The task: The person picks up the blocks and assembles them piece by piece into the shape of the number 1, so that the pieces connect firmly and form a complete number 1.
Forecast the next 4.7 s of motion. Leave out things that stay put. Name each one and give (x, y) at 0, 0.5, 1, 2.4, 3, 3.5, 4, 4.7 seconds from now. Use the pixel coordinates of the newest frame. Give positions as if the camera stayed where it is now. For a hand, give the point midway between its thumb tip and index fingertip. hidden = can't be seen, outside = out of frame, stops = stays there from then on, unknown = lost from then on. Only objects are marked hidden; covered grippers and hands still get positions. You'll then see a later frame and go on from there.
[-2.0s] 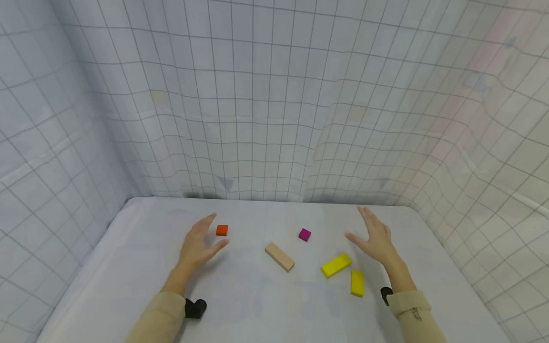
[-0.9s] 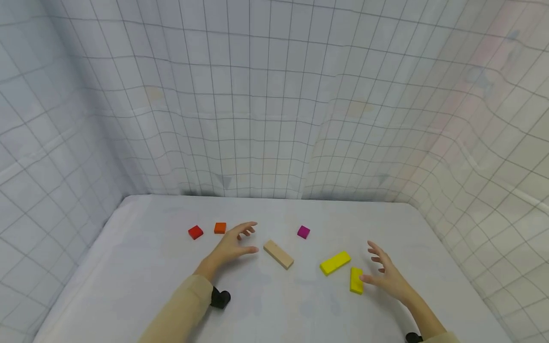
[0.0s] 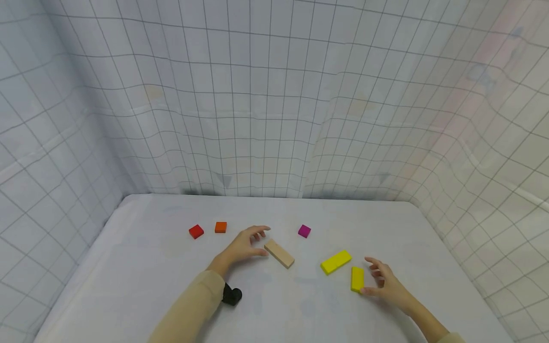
natural wood rectangular block: (280, 252) (280, 252) (280, 252) (281, 254) (280, 253) (279, 252) (277, 253) (271, 265)
left hand: (261, 240) (264, 243) (265, 244) (264, 247) (262, 248) (262, 247) (259, 251) (253, 264)

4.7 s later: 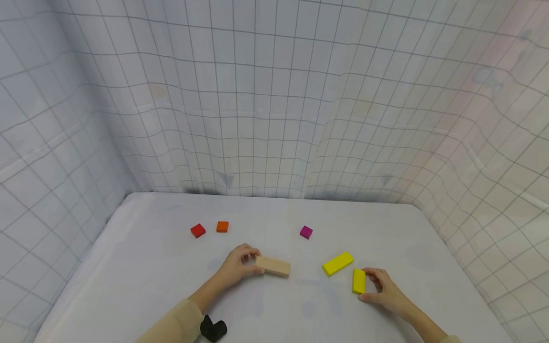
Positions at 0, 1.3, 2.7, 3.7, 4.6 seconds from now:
natural wood rectangular block: (273, 266) (268, 285) (267, 291) stops
short yellow block: (359, 281) (359, 282) (359, 282) (361, 277) (335, 249)
left hand: (255, 264) (248, 283) (247, 292) stops
right hand: (351, 283) (351, 283) (351, 284) (353, 278) (327, 250)

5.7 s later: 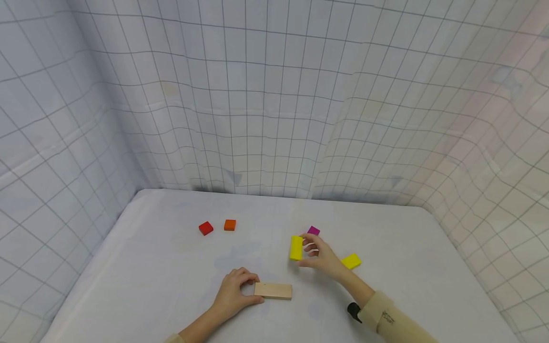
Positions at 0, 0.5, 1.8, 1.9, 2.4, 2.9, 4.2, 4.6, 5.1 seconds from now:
short yellow block: (296, 249) (286, 254) (281, 266) (281, 266) (280, 266) (279, 266) (275, 270) stops
right hand: (289, 249) (280, 255) (274, 265) (274, 265) (273, 266) (274, 262) (270, 267) (270, 268) (272, 261)

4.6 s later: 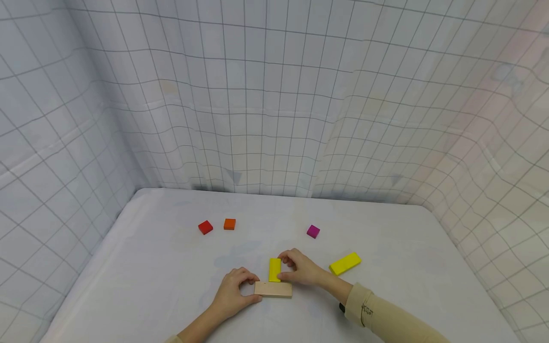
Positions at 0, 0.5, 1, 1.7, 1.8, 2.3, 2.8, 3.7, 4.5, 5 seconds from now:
right hand: (270, 267) (272, 261) (289, 251) (316, 255) (319, 256) (331, 255) (337, 259) (339, 266) stops

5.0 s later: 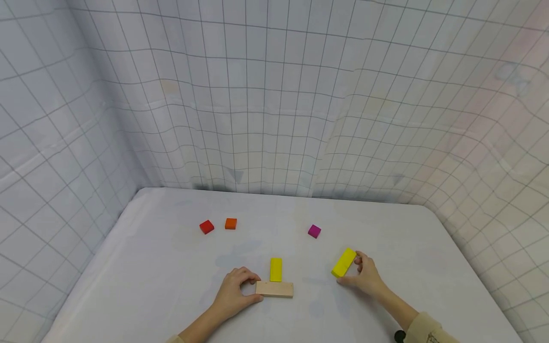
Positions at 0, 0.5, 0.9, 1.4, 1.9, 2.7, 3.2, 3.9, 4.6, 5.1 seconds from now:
long yellow block: (344, 263) (344, 263) (344, 260) (330, 245) (314, 236) (290, 235) (280, 237) (279, 241) stops
right hand: (338, 266) (337, 265) (336, 261) (323, 246) (306, 238) (282, 236) (274, 237) stops

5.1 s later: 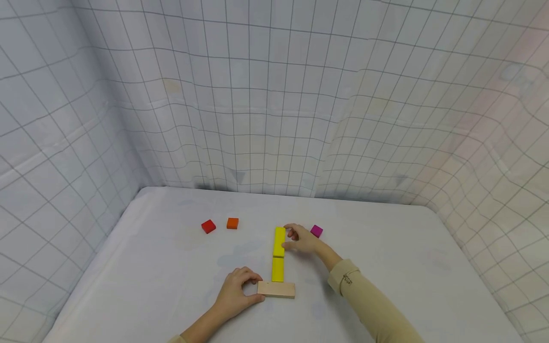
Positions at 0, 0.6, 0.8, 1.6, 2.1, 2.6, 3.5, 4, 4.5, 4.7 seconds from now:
right hand: (274, 236) (273, 237) (273, 237) (276, 231) (297, 216) (310, 222) (310, 231) stops

